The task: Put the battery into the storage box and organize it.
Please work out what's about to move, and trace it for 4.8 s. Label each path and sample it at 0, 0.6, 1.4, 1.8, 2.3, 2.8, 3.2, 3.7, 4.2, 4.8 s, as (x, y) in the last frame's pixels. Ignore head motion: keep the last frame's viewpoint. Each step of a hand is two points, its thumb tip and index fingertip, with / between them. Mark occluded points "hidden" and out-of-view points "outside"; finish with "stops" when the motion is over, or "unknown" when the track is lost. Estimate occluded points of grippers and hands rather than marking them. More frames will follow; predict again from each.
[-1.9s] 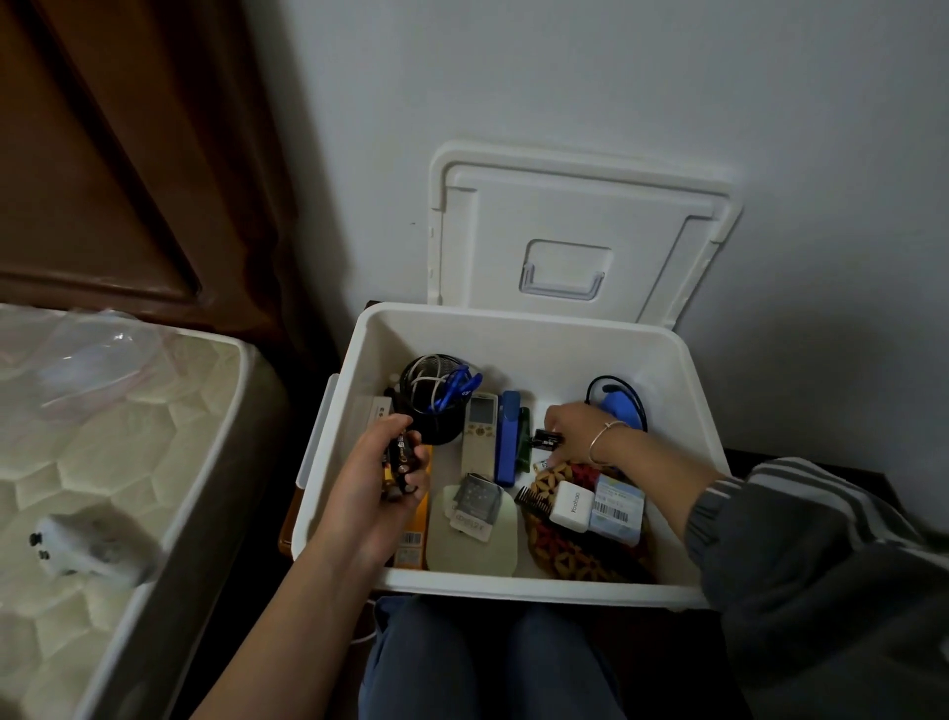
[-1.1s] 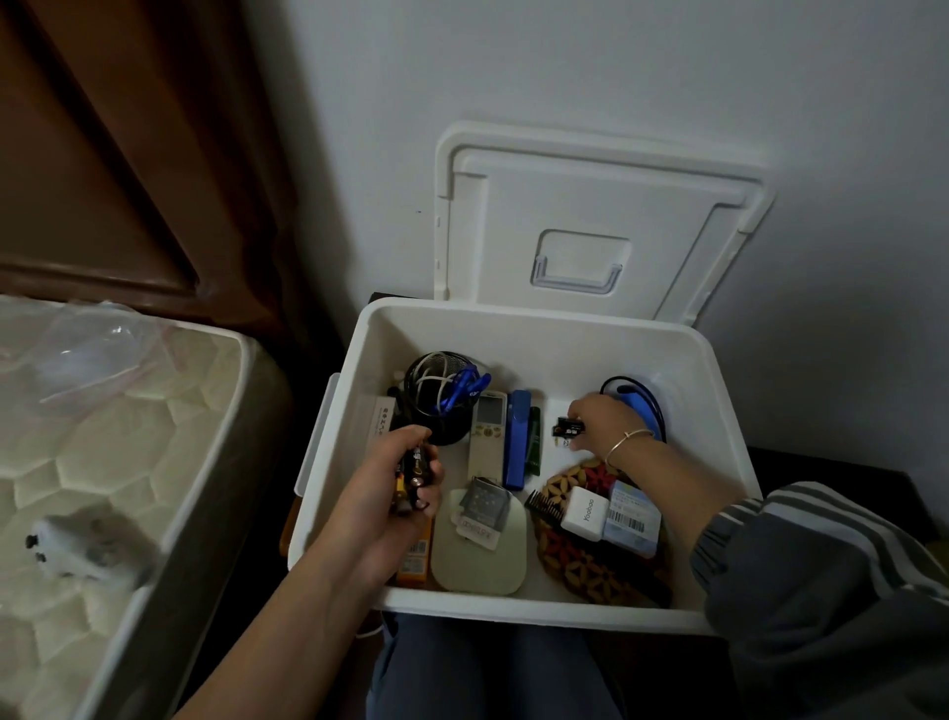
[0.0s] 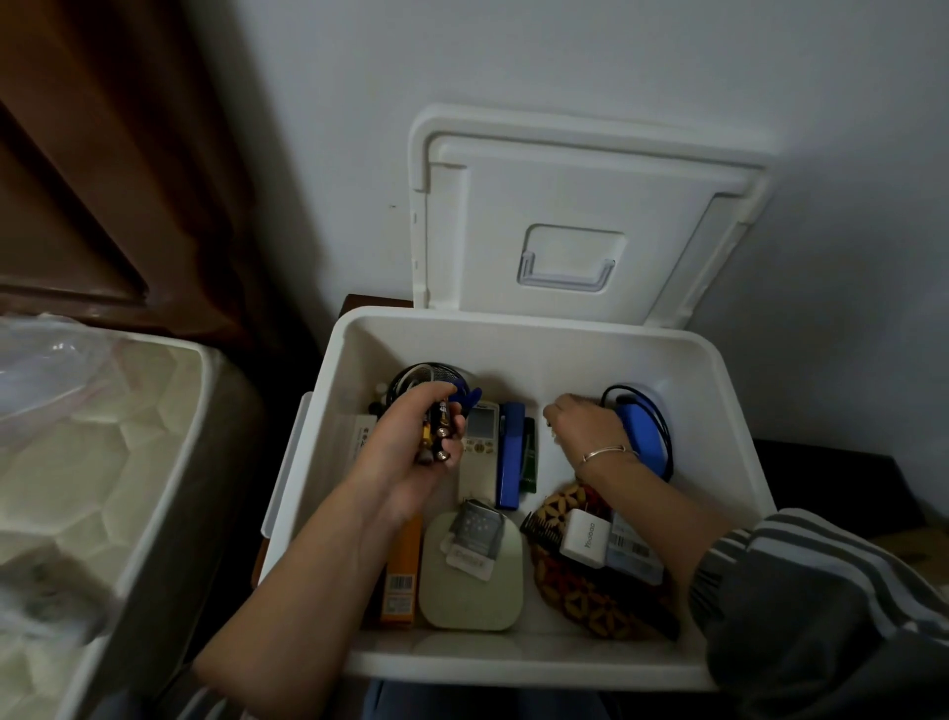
handful of batteries: (437, 430) (436, 429) (517, 465) (568, 436) (592, 428) (587, 428) (585, 423) (542, 410) (543, 396) (554, 384)
small bunch of black batteries: (554, 419) (568, 418) (586, 416) stops
left hand: (459, 389)/(462, 396) (457, 389)/(459, 398) (541, 456)/(547, 444) (584, 456)/(573, 434) (586, 435)/(592, 413) (588, 432)/(591, 403) (585, 427)/(583, 402) (558, 419)/(550, 409) (562, 401)/(551, 397) (574, 388)/(566, 379)
right hand: (574, 437)/(556, 421) (595, 431)/(584, 433) (706, 419)/(718, 415) (715, 419)/(724, 423) (702, 406)/(713, 406) (699, 405)/(710, 407) (700, 405)/(711, 407) (660, 407)/(673, 380) (638, 379)/(627, 380) (681, 379)/(683, 376)

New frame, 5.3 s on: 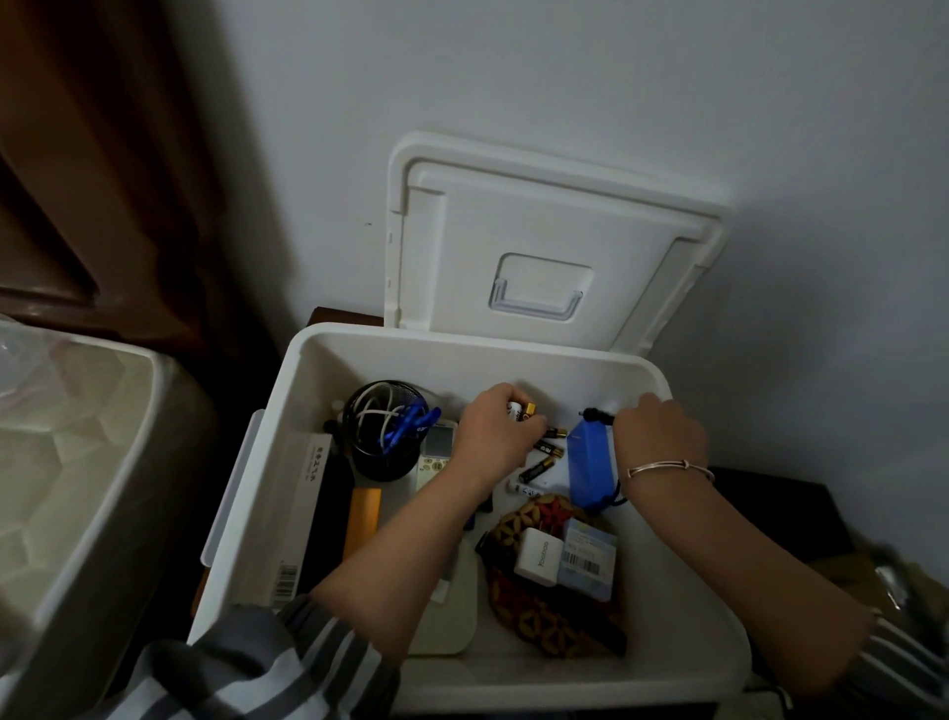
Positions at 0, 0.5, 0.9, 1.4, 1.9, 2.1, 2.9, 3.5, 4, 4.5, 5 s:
handful of batteries: (520, 410) (517, 406) (519, 404) (551, 445) (542, 434) (538, 432) (534, 458) (553, 452) stops
left hand: (541, 414)/(534, 406) (537, 408)/(531, 402) (539, 406)/(532, 397) (562, 457)/(565, 443) (554, 443)/(557, 437) (550, 442)/(554, 436) (539, 471)/(538, 446) (557, 453)/(560, 436) (539, 464)/(534, 438) (535, 455)/(538, 435) (528, 481)/(533, 455)
right hand: (632, 419)/(626, 412) (624, 417)/(613, 411) (622, 425)/(609, 421) (628, 437)/(628, 415) (625, 439)/(626, 410) (619, 398)/(629, 396) (653, 394)/(655, 403) (655, 397)/(662, 404) stops

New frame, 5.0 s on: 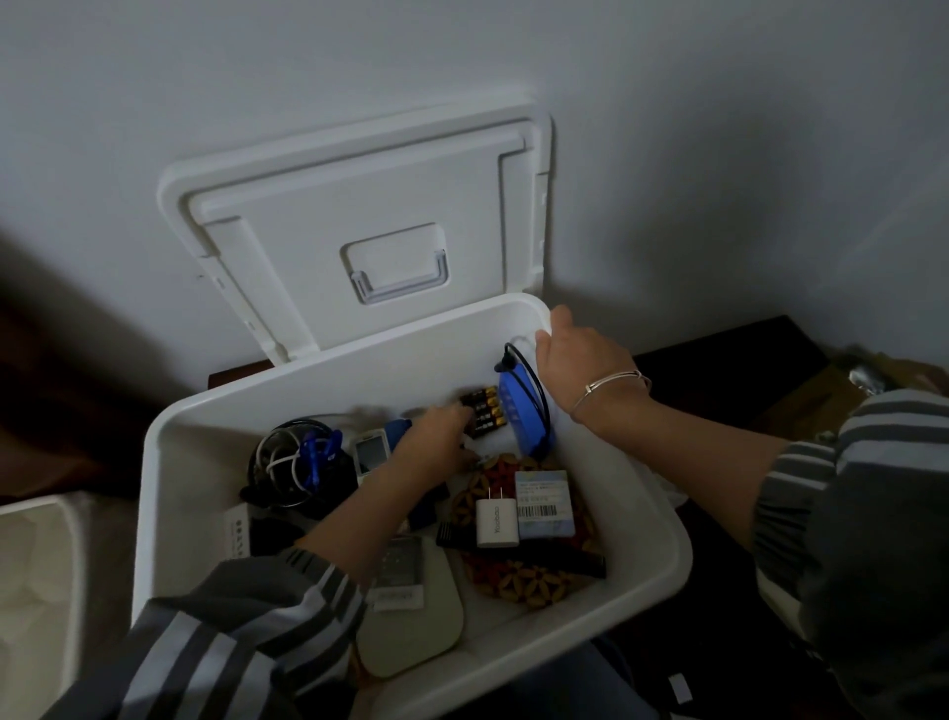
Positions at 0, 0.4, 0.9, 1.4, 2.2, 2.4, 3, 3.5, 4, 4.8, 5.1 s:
left hand: (473, 452)/(471, 425) (496, 429)/(473, 429) (490, 426)/(480, 405) (496, 424)/(497, 394) (464, 424)/(459, 408) (463, 429)/(460, 422) (474, 439)/(473, 421) (487, 440)/(509, 417) (497, 437)/(486, 410) (471, 417)/(474, 411) (484, 438)/(470, 446)

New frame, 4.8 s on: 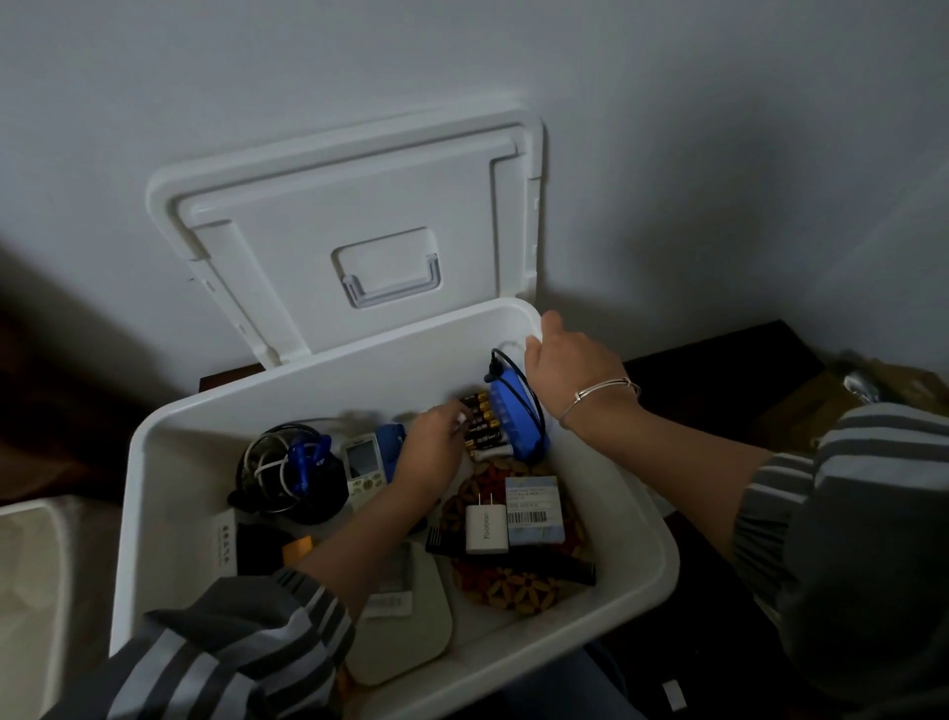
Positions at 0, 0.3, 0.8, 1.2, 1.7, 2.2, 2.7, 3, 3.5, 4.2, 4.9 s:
left hand: (462, 422)/(465, 416) (476, 443)/(462, 451) (454, 421)/(459, 443) (478, 430)/(489, 417) (479, 426)/(473, 416) (480, 443)/(477, 438) (480, 446)/(481, 437) (476, 445)/(470, 437) (481, 433)/(488, 400) (472, 441)/(465, 424) (420, 419)/(418, 416)

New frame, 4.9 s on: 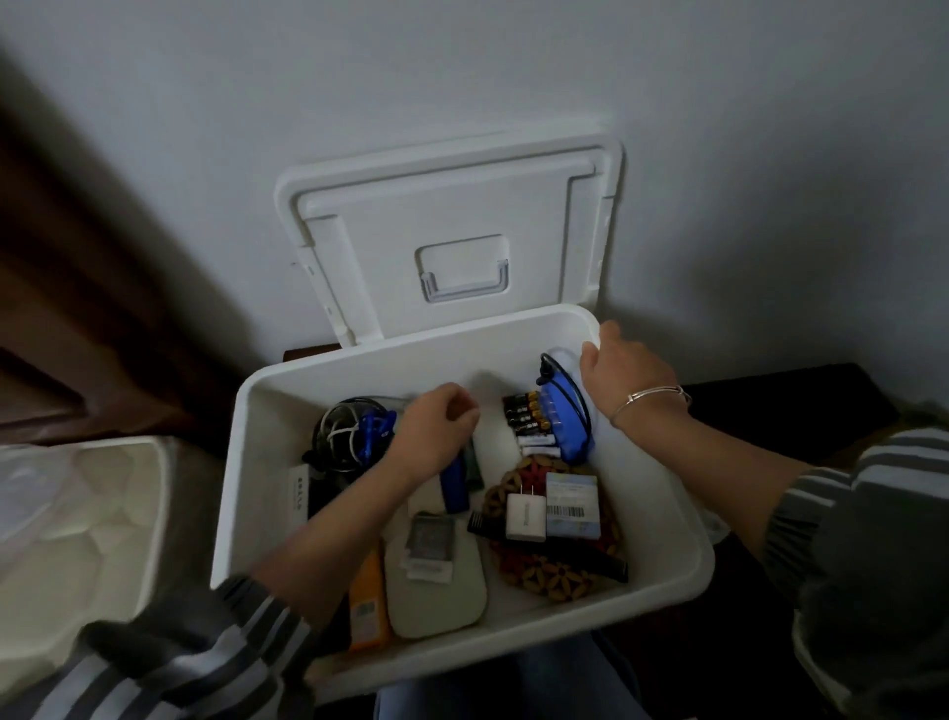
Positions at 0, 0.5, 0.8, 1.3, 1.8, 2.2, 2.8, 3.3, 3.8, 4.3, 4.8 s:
small clear packet with grey contents: (430, 546) (430, 546) (433, 554) (409, 541) (405, 471) (349, 447) (194, 482) (166, 506) (180, 501) stops
white plug adapter: (525, 517) (525, 517) (525, 517) (525, 517) (525, 517) (522, 524) (433, 513) (382, 519) (367, 528) stops
small pale blue box with barcode: (572, 506) (572, 506) (572, 506) (572, 506) (572, 506) (572, 506) (572, 506) (572, 506) (567, 510) (561, 515) (502, 447)
left hand: (477, 408)/(475, 405) (429, 537)/(411, 508) (435, 526)/(408, 494) (423, 527)/(414, 506) (414, 457)/(410, 444) (359, 430)/(348, 420) (220, 465)/(204, 447) (184, 481)/(176, 468) (198, 481)/(183, 465) (212, 484)/(198, 470) (220, 481)/(197, 471)
right hand: (590, 338)/(605, 342) (588, 347)/(608, 351) (590, 347)/(611, 354) (590, 347)/(609, 354) (563, 387)/(564, 359) (512, 562)/(496, 493) (421, 543)/(408, 497) (385, 519)/(371, 495) (418, 521)/(405, 482) (551, 545)/(534, 481) (492, 475)/(477, 412)

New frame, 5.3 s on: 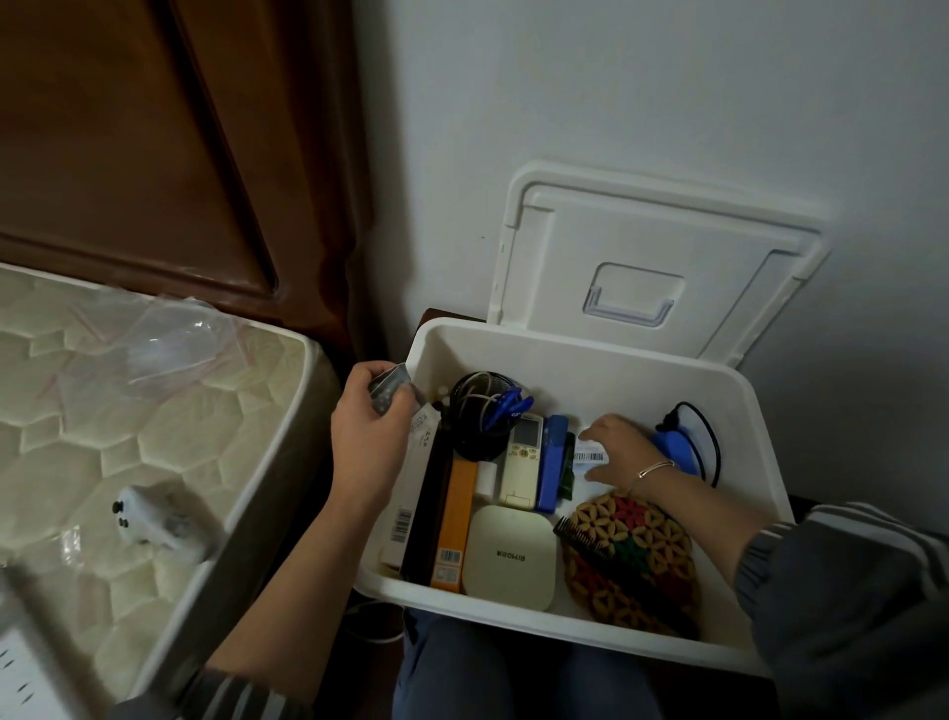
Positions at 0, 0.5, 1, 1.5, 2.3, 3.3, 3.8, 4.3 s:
small clear packet with grey contents: (393, 389) (392, 389) (391, 388) (392, 389) (394, 390) (582, 487) (586, 474) (560, 550)
left hand: (412, 386)/(405, 369) (412, 384)/(405, 368) (412, 382)/(406, 365) (412, 385)/(404, 370) (414, 384)/(407, 368) (592, 476)/(588, 460) (592, 454)/(584, 455) (555, 531)/(563, 521)
right hand: (584, 476)/(580, 433) (602, 474)/(606, 440) (601, 477)/(606, 435) (600, 470)/(604, 427) (589, 467)/(593, 450) (739, 451)/(749, 426) (744, 451)/(756, 432) (746, 452)/(757, 436)

